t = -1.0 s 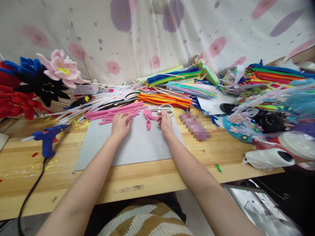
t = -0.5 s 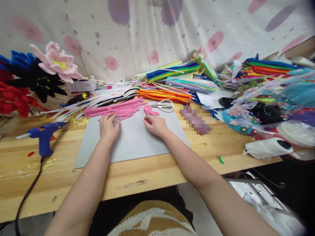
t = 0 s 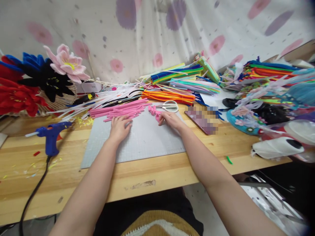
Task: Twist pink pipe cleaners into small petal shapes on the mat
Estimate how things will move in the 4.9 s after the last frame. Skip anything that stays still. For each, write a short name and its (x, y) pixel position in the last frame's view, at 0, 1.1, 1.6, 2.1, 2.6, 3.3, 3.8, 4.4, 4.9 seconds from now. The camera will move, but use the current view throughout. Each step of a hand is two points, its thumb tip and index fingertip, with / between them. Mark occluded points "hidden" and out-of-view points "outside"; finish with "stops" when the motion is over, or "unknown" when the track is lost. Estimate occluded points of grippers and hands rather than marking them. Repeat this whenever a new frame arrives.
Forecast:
pink pipe cleaner: (116, 119) (117, 120) (126, 118) (132, 117) (136, 120) (137, 122) (141, 122) (143, 123) (143, 122)
left hand: (131, 124)/(133, 121) (116, 121)/(114, 122) (122, 119)/(124, 118) (126, 118)/(128, 117) (143, 123)/(142, 127) (141, 128)/(142, 130) (142, 127)/(141, 130) (145, 130)/(145, 133) (146, 131)/(145, 133)
right hand: (161, 114)/(160, 121) (158, 114)/(157, 112) (147, 118)/(144, 113) (138, 112)/(141, 117) (137, 119)/(138, 122) (139, 117)/(141, 119) (142, 114)/(137, 114) (141, 114)/(141, 114) (142, 112)/(144, 113)

